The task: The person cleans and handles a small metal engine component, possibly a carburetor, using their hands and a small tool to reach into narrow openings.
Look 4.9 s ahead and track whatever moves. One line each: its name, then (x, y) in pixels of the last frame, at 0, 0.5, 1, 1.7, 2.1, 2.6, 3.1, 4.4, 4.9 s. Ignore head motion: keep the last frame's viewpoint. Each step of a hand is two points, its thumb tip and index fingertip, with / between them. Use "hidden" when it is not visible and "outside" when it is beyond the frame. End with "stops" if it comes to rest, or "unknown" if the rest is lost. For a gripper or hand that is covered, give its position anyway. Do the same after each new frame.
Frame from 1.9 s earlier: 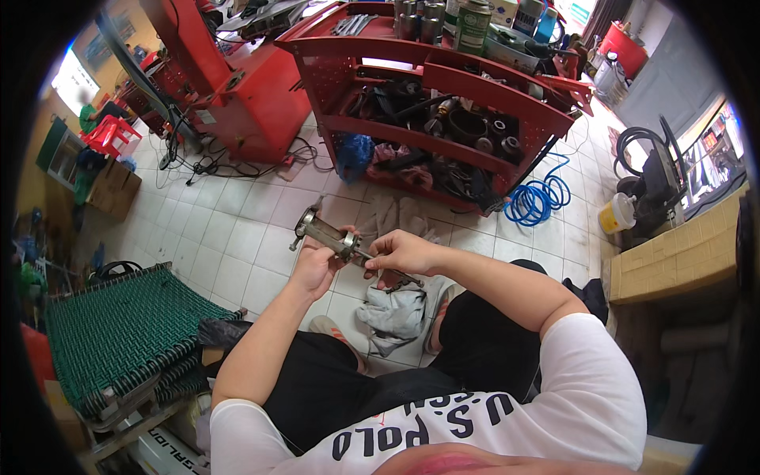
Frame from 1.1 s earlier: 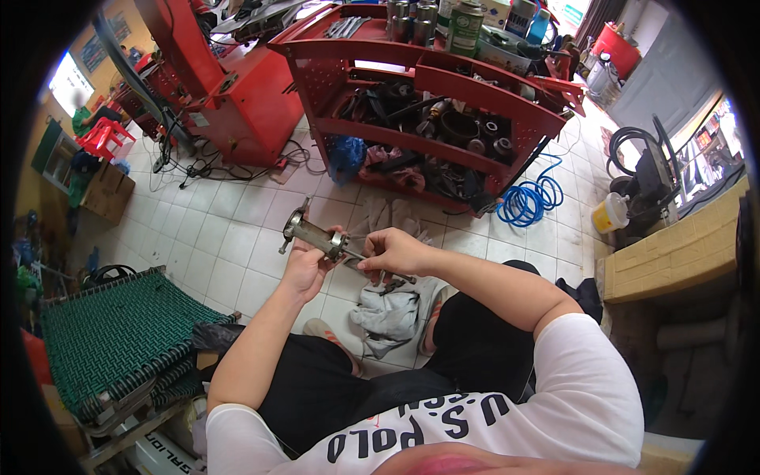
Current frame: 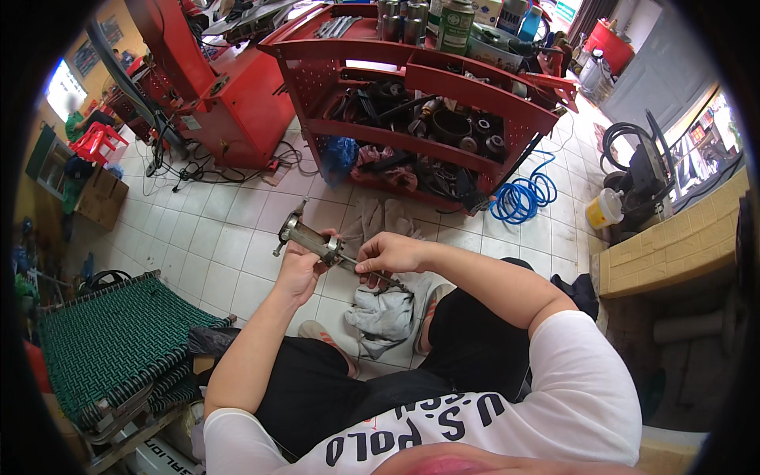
left hand: (327, 246)/(319, 224) (324, 245)/(307, 216) (325, 246)/(306, 215) (324, 246)/(303, 214) stops
right hand: (356, 269)/(362, 274) (354, 262)/(357, 270) (356, 270)/(364, 266) (355, 269)/(366, 264) (357, 256)/(358, 270) (355, 263)/(363, 265) (354, 264)/(366, 259) (353, 265)/(363, 260) (355, 263)/(360, 266)

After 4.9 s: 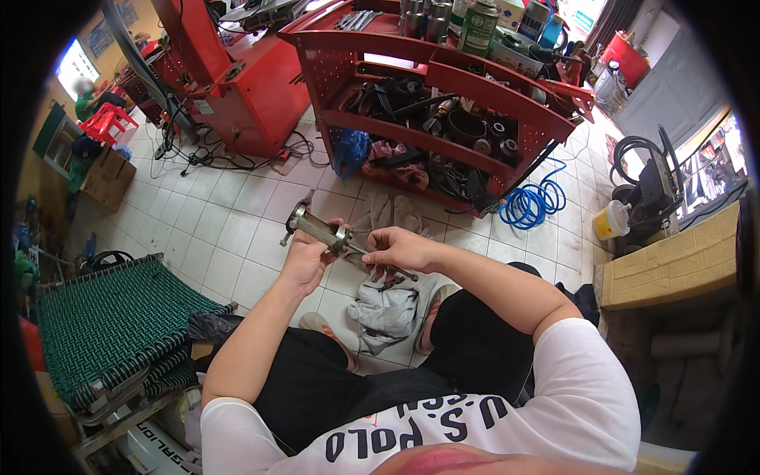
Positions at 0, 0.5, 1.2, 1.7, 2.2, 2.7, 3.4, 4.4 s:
cylindrical metal engine part with sprocket: (317, 229) (319, 230) (318, 229) (319, 229) (320, 231) (312, 228) (314, 227) (295, 222)
long thin metal rod: (381, 261) (381, 265) (380, 256) (386, 267) (381, 264) (375, 256) (381, 258) (395, 247)
left hand: (334, 237)/(320, 208) (336, 239)/(324, 210) (335, 238)/(318, 205) (334, 238)/(316, 202) (337, 241)/(317, 203) (329, 236)/(309, 201) (331, 236)/(309, 201) (290, 214)/(299, 209)
right hand: (364, 257)/(369, 260) (364, 259)/(362, 265) (359, 262)/(372, 254) (364, 253)/(359, 280) (362, 271)/(373, 272) (354, 254)/(366, 268) (366, 260)/(369, 261) (382, 243)/(379, 240)

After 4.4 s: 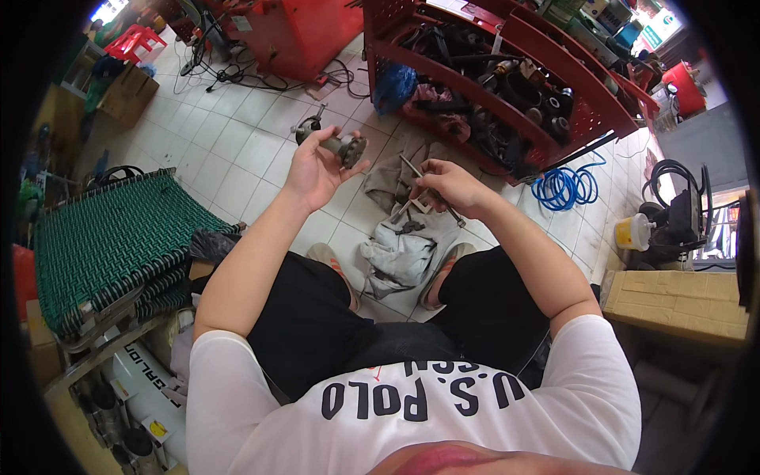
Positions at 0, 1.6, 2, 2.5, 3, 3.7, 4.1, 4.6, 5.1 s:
cylindrical metal engine part with sprocket: (331, 141) (325, 161) (313, 134) (311, 157) (319, 158) (333, 148) (344, 151) stops
long thin metal rod: (432, 190) (410, 195) (413, 193) (403, 204) (403, 198) (400, 195) (404, 189) stops
left hand: (328, 132)/(338, 128) (324, 139)/(329, 146) (312, 115)/(319, 119) (310, 137)/(315, 141) (318, 139)/(323, 144) (328, 138)/(342, 139) (345, 143)/(359, 147) (353, 150)/(361, 150) (355, 149)/(359, 147)
right hand: (420, 182)/(417, 179) (407, 199)/(400, 195) (411, 195)/(403, 195) (404, 208)/(399, 206) (406, 202)/(396, 197) (408, 197)/(396, 190) (408, 191)/(396, 186) (406, 193)/(400, 192) (405, 187)/(405, 201)

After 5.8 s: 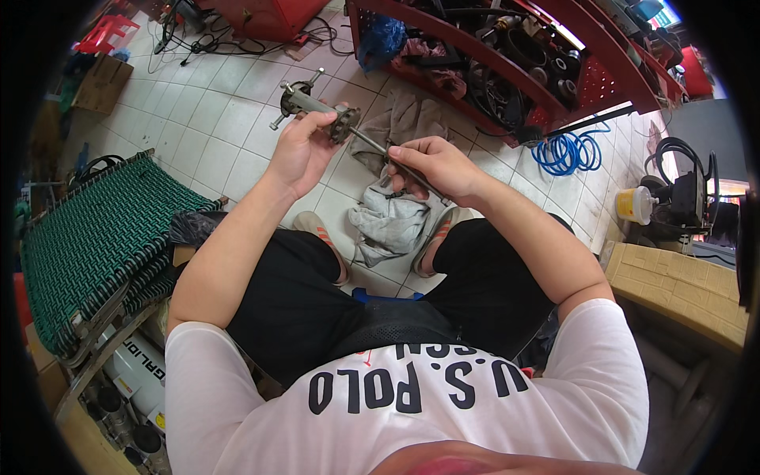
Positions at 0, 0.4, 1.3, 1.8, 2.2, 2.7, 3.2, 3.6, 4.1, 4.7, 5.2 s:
long thin metal rod: (399, 164) (401, 162) (404, 164) (404, 164) (398, 161) (396, 164) (393, 161) (396, 163) (392, 165) (394, 161) (388, 150)

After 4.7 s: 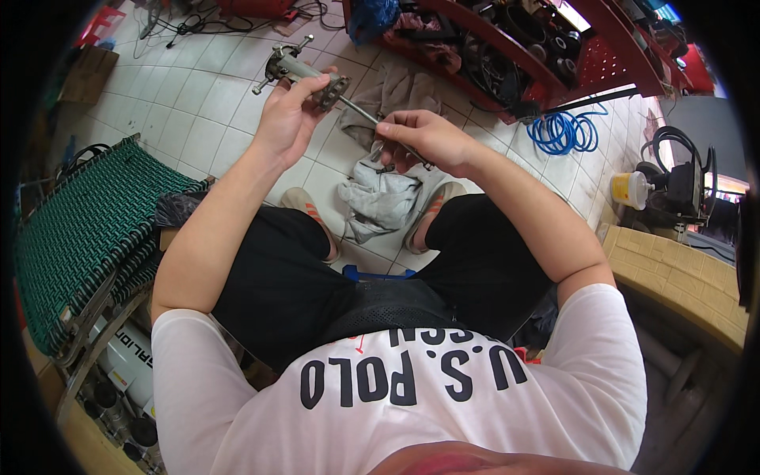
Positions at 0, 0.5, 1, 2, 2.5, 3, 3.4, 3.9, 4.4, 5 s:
cylindrical metal engine part with sprocket: (305, 75) (294, 76) (269, 75) (277, 75) (277, 74) (278, 73) (280, 74) (281, 72) (274, 75) (265, 86)
long thin metal rod: (386, 131) (379, 119) (367, 100) (371, 106) (372, 102) (371, 106) (368, 104) (365, 107) (364, 114) (353, 127)
left hand: (319, 77)/(318, 67) (308, 74)/(306, 67) (285, 66)/(288, 63) (289, 68)/(293, 65) (290, 67)/(291, 65) (290, 68)/(290, 62) (293, 70)/(304, 64) (300, 73)/(285, 58) (277, 86)/(282, 49) (278, 80)/(276, 52)
right hand: (380, 128)/(385, 144) (382, 117)/(381, 130) (387, 106)/(387, 118) (384, 121)/(381, 131) (389, 105)/(392, 120) (388, 113)/(392, 128) (385, 120)/(400, 122) (388, 119)/(396, 128) (382, 118)/(385, 136) (374, 127)/(378, 150)

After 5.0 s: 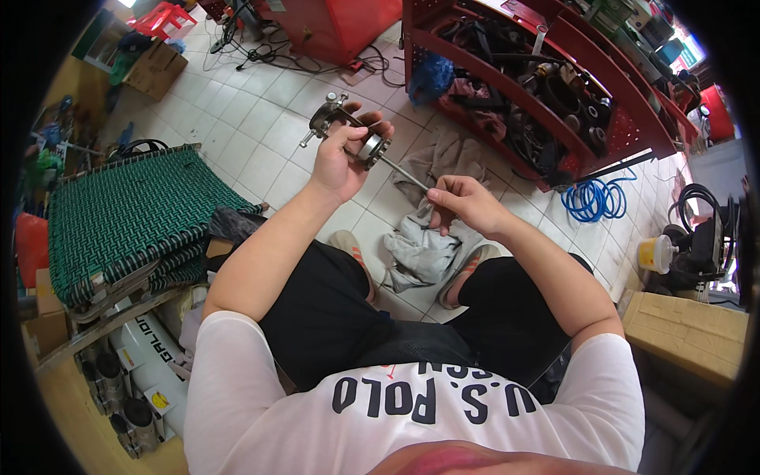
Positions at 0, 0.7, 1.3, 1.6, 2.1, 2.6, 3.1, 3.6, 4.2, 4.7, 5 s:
cylindrical metal engine part with sprocket: (349, 133) (346, 133) (341, 133) (322, 125) stops
long thin metal rod: (417, 182) (412, 184) (410, 178) (405, 159) stops
left hand: (361, 130)/(361, 105) (354, 126)/(353, 106) (347, 121)/(348, 106) (327, 113)/(326, 102) (327, 113)/(326, 103) stops
right hand: (434, 184)/(435, 204) (426, 193)/(423, 208) (428, 183)/(424, 200) (437, 174)/(432, 181) (449, 161)/(434, 175) (447, 161)/(434, 176) (446, 162)/(433, 175) (449, 160)/(435, 176) (443, 165)/(434, 178) (446, 163)/(436, 177) (449, 160)/(436, 178)

